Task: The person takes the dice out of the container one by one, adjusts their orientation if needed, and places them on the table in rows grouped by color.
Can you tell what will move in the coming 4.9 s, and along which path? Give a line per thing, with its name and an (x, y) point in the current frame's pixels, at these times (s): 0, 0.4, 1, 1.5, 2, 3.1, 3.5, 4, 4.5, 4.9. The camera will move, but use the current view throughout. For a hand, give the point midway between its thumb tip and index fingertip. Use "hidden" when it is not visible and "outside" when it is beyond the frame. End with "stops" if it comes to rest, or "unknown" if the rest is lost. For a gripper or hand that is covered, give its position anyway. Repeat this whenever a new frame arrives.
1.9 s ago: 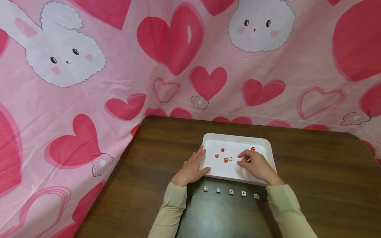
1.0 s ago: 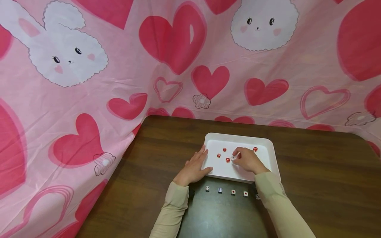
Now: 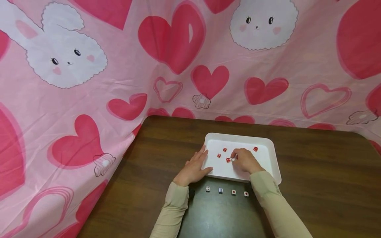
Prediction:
white die: (233, 159) (233, 160) (236, 158) (237, 159) (237, 160) (241, 164) (243, 165) (248, 167) (256, 170) (262, 173)
right hand: (234, 163) (234, 163) (236, 160) (237, 162) (237, 162) (241, 167) (243, 168) (247, 169) (255, 173) (261, 175)

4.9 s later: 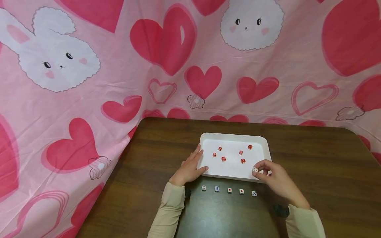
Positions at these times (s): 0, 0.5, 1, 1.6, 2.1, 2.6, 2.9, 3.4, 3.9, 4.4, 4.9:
white die: (255, 170) (263, 172) (270, 177) (273, 184) (270, 192) (267, 195) stops
right hand: (255, 173) (262, 176) (270, 180) (273, 188) (270, 195) (267, 200) (266, 200) (266, 198) (265, 199) (266, 199) (293, 173)

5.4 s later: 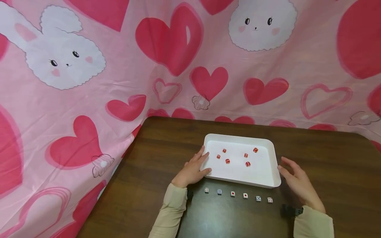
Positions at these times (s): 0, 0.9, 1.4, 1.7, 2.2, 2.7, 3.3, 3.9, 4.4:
right hand: (282, 163) (263, 170) stops

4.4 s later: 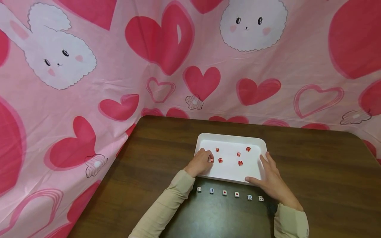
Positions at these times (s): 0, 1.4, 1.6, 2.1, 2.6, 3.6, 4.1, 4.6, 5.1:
small red die: (212, 160) (211, 158) (211, 157) (211, 154) (205, 155) (195, 171) (193, 184) (196, 196) (196, 200)
left hand: (212, 164) (212, 161) (212, 160) (213, 158) (207, 159) (196, 175) (195, 188) (197, 201) (197, 206)

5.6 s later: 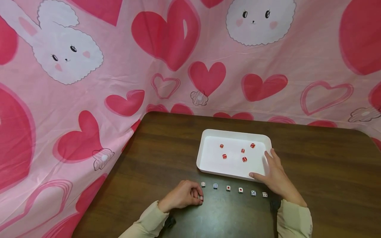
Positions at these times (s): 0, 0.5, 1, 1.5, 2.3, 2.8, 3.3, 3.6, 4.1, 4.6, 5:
left hand: (202, 203) (202, 205) (202, 205) (202, 205) (201, 183) (213, 160) (221, 155) (223, 157) (225, 158) stops

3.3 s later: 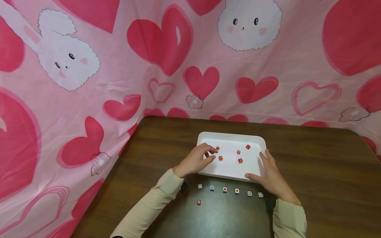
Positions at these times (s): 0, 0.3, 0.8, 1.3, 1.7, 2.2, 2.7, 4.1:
left hand: (216, 157) (218, 159) (221, 160) (223, 159) (221, 161) (220, 165) stops

